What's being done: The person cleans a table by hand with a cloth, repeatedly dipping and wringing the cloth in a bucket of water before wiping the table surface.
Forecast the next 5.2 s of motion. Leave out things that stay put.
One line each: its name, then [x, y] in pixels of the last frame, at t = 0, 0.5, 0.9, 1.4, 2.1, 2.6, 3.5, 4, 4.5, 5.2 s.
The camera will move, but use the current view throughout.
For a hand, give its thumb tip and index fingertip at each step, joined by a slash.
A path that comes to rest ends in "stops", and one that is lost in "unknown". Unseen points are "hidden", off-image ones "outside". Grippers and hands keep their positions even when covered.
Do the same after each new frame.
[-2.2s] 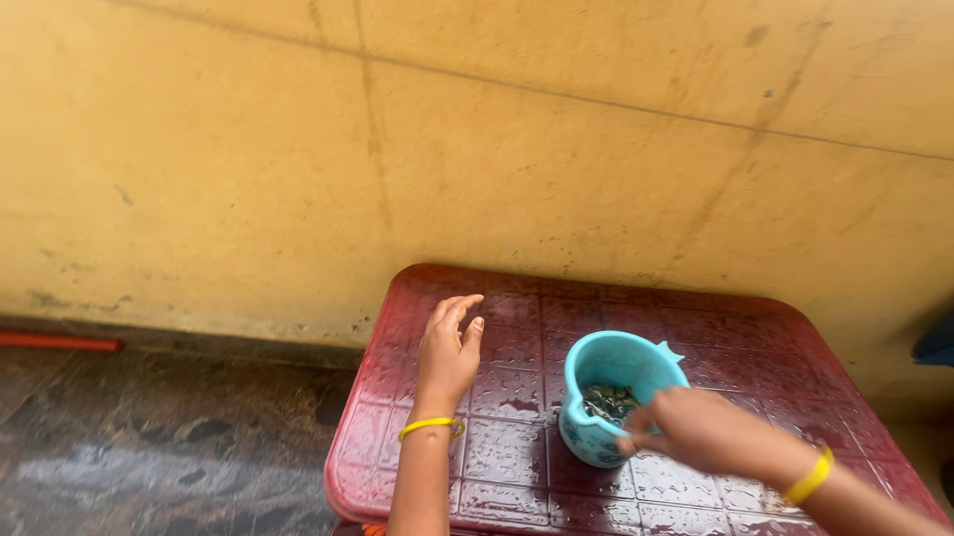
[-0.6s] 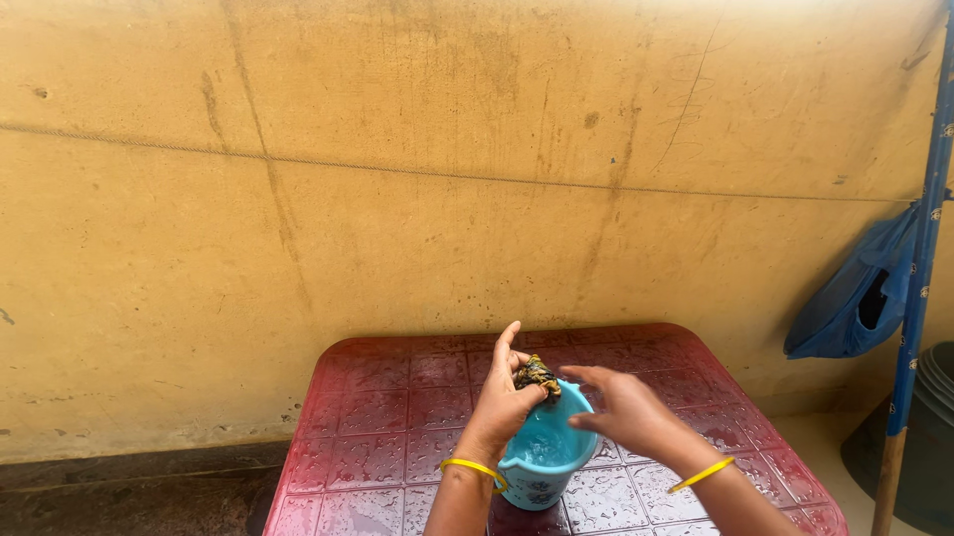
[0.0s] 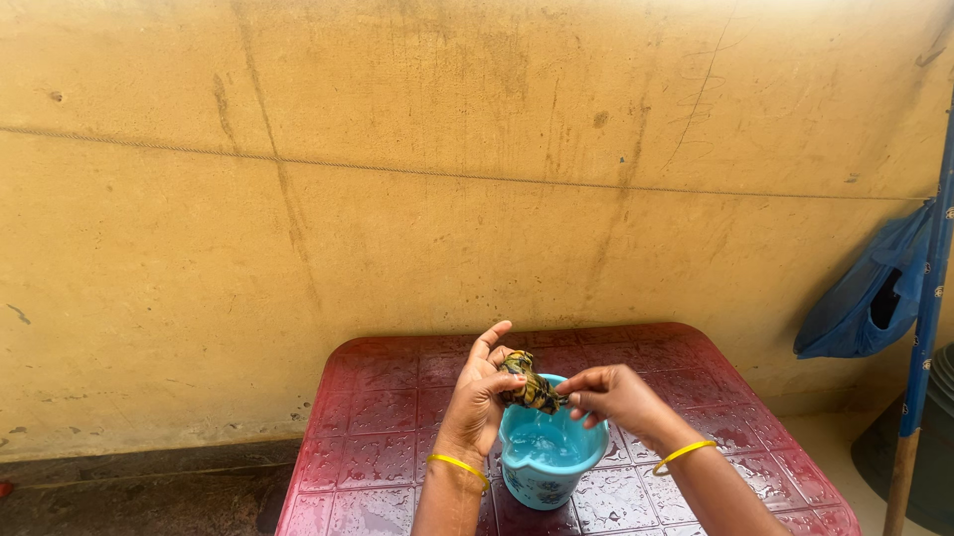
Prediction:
turquoise plastic mug: [547, 444] [547, 444] [547, 444] [547, 444] [547, 444] [547, 444] [547, 444] [547, 444] [549, 433] [376, 331]
yellow and black patterned cloth: [531, 384] [553, 402] [560, 398] [557, 392] [567, 395] [558, 397] [563, 391] [610, 360] [597, 373] [579, 391]
left hand: [522, 381]/[508, 323] [544, 361]/[524, 342] [542, 367]/[552, 358] [560, 393]/[567, 391] [572, 417]/[551, 400] [571, 400]/[570, 400] [554, 400]/[553, 384] [472, 401]/[460, 381] [458, 417]/[453, 411] [377, 401]/[371, 399]
right hand: [572, 398]/[560, 392] [548, 426]/[540, 368] [579, 408]/[564, 385] [574, 404]/[564, 354] [566, 371]/[586, 401] [563, 368]/[574, 381] [562, 373]/[565, 401] [628, 341]/[629, 349] [579, 402]/[580, 369] [408, 314]/[429, 299]

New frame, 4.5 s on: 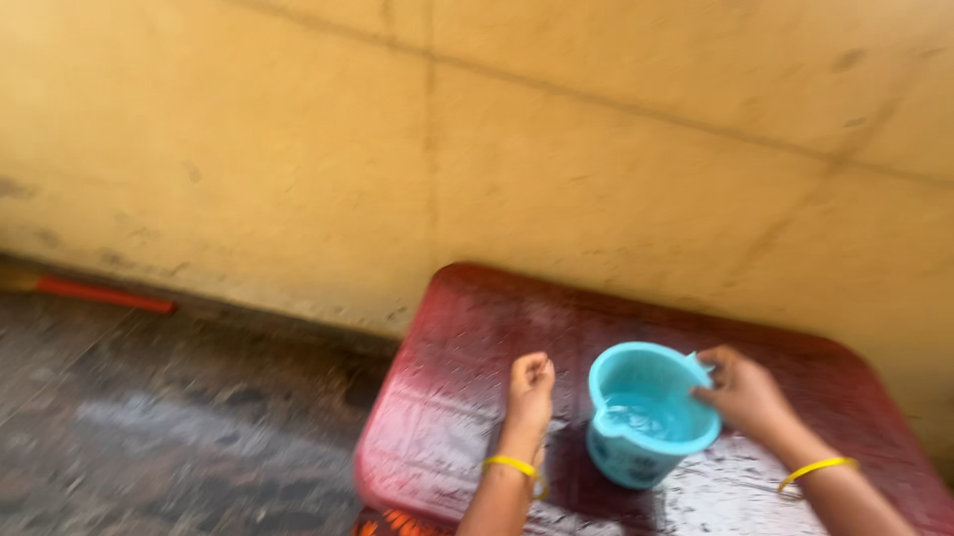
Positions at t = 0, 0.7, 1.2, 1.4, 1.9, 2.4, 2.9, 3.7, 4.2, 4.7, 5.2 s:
turquoise plastic mug: [650, 414] [482, 254] [492, 258] stops
yellow and black patterned cloth: [726, 367] [695, 379] [716, 418] [725, 434] [699, 475] [679, 471] [693, 439] [712, 469] [713, 426] [717, 430] [716, 440]
left hand: [547, 364]/[542, 356] [470, 325]/[464, 321] [507, 335]/[504, 327] [558, 360]/[555, 350] [658, 462]/[657, 424] [605, 423]/[602, 432] [610, 419]/[605, 424] [617, 405]/[621, 414] [656, 455]/[644, 440] [647, 446]/[642, 434] [608, 420]/[615, 418]
right hand: [689, 390]/[699, 354] [516, 245]/[540, 235] [675, 385]/[686, 370] [706, 442]/[710, 408] [709, 478]/[687, 427] [664, 481]/[650, 452] [681, 436]/[680, 430] [664, 459]/[664, 449] [691, 437]/[687, 434] [686, 445]/[682, 443] [727, 419]/[719, 415]

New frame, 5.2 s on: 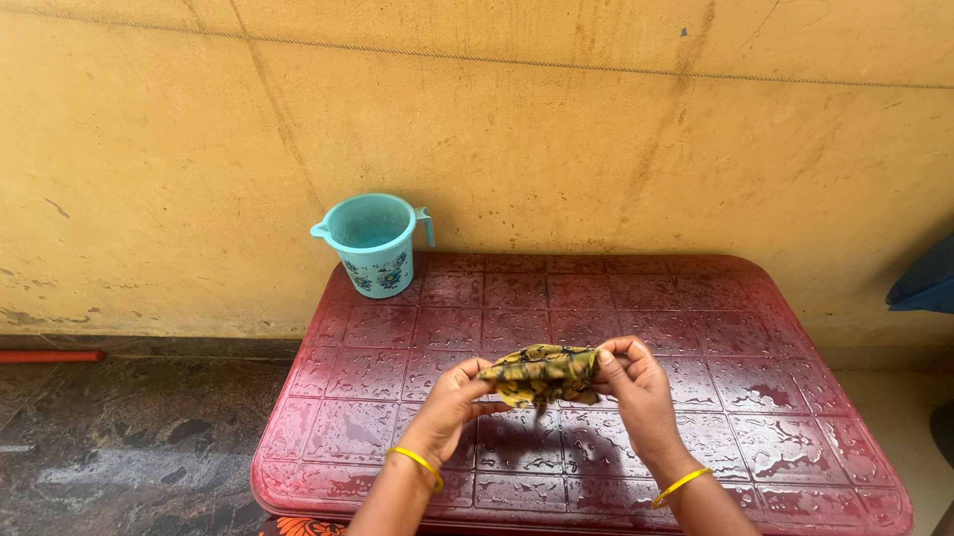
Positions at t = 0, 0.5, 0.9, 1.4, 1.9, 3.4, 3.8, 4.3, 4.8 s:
yellow and black patterned cloth: [543, 375] [590, 373] [775, 362] [644, 416] [543, 311] [732, 370] [460, 433] [469, 317] [702, 270]
left hand: [495, 379]/[501, 376] [466, 372]/[456, 341] [380, 384]/[376, 343] [374, 396]/[368, 376] [361, 401]/[359, 385] [371, 389]/[367, 366] [375, 386]/[370, 364] [413, 392]/[407, 351] [416, 398]/[414, 359]
right hand: [601, 354]/[596, 353] [609, 361]/[608, 353] [765, 390]/[761, 369] [632, 482]/[622, 457] [573, 336]/[585, 305] [765, 383]/[744, 368] [437, 410]/[416, 412] [468, 333]/[454, 312] [694, 268]/[698, 250]

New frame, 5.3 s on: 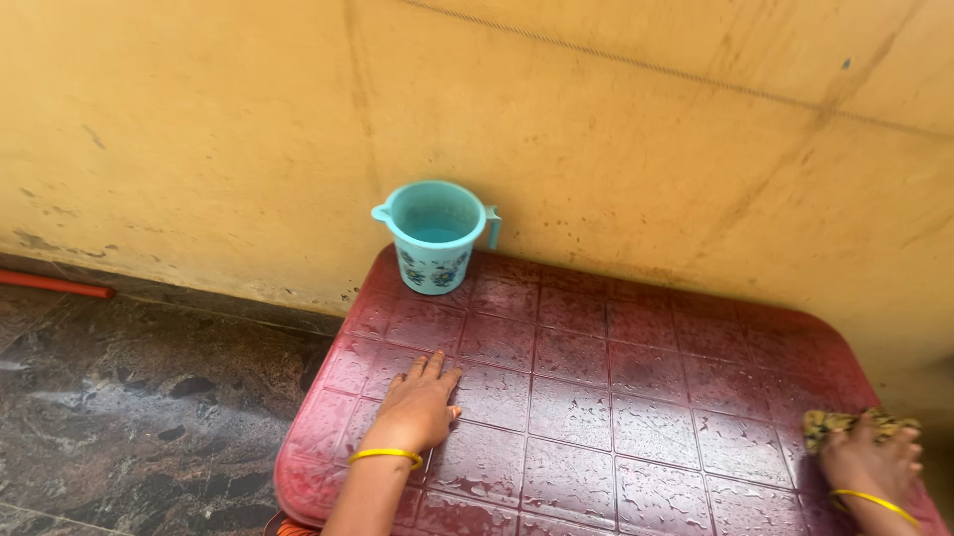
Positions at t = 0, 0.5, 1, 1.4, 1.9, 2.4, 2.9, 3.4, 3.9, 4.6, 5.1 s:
yellow and black patterned cloth: [854, 430] [432, 396] [681, 430] outside [437, 488] [692, 438] [522, 357] outside outside [520, 381] [866, 375]
left hand: [457, 413]/[457, 368] [431, 370]/[419, 318] [429, 370]/[419, 321] [435, 372]/[427, 326] [427, 375]/[422, 335] [423, 370]/[417, 332] [414, 356]/[402, 316] [407, 348]/[392, 307] [452, 385]/[448, 347] [462, 395]/[460, 362] [461, 393]/[460, 361]
right hand: [828, 415]/[867, 392] [427, 453]/[425, 414] [689, 486]/[692, 474] outside outside/[441, 517] [744, 447]/[758, 410] [496, 403]/[497, 374] outside [748, 466]/[745, 475] [569, 426]/[544, 406] [823, 391]/[855, 370]

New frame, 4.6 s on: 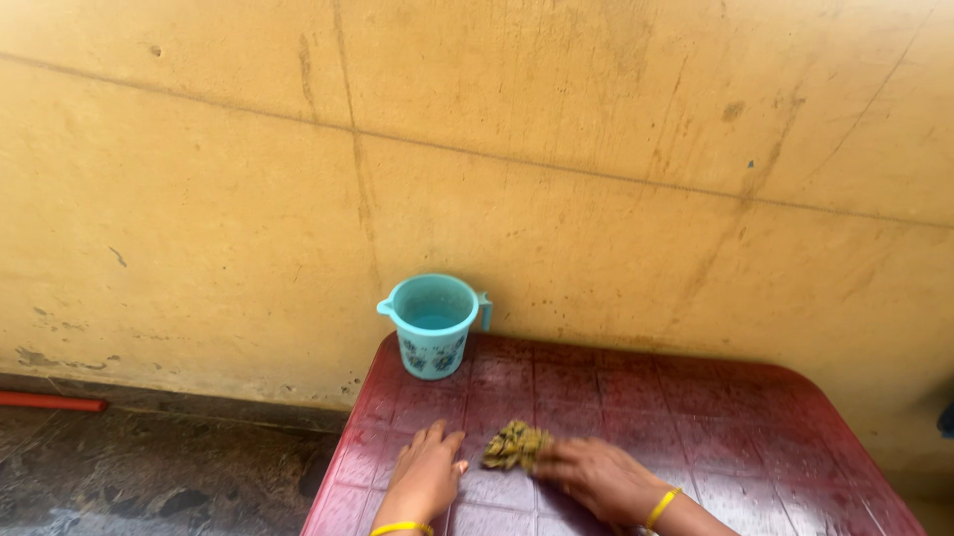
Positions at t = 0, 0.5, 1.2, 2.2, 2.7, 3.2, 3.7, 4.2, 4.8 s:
yellow and black patterned cloth: [516, 447] [828, 411] [634, 488] [729, 413] [430, 413] [572, 516] [570, 405] [563, 381] outside
left hand: [462, 467]/[458, 433] [461, 465]/[458, 433] [464, 474]/[460, 434] [733, 473]/[733, 434] [395, 444]/[391, 424] outside [528, 387]/[511, 369] [590, 392]/[569, 373] outside
right hand: [565, 487]/[540, 469] [796, 430]/[820, 407] outside/[610, 532] [773, 438]/[776, 422] [737, 444]/[737, 428] [735, 459]/[734, 440] [764, 469]/[763, 452] [817, 455]/[816, 444] [878, 449]/[870, 438]

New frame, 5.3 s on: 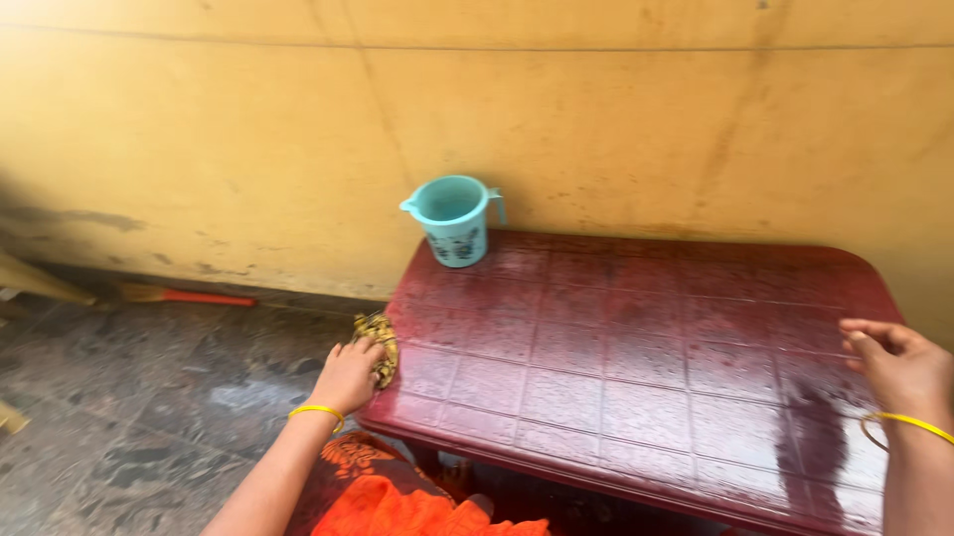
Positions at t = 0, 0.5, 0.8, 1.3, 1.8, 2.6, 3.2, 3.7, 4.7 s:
turquoise plastic mug: [453, 219] [453, 219] [453, 219] [453, 219] [453, 219] [453, 219] [453, 219] [446, 226] [562, 324]
yellow and black patterned cloth: [376, 347] [579, 451] [730, 438] [611, 339] [893, 369] [469, 375] [397, 182] [446, 228] [551, 328]
left hand: [379, 377]/[391, 353] [602, 449]/[601, 457] [708, 416]/[718, 394] [462, 331]/[450, 307] [453, 316]/[436, 289] [411, 291]/[397, 277] [400, 290]/[395, 285] [413, 286]/[404, 278] [464, 292]/[459, 280]
right hand: [856, 334]/[847, 328] [815, 340]/[809, 334] [823, 344]/[818, 338] [638, 378]/[629, 358] [822, 379]/[853, 367] [426, 408]/[418, 406] [413, 151]/[402, 140] [447, 245]/[452, 234] [554, 343]/[574, 355]

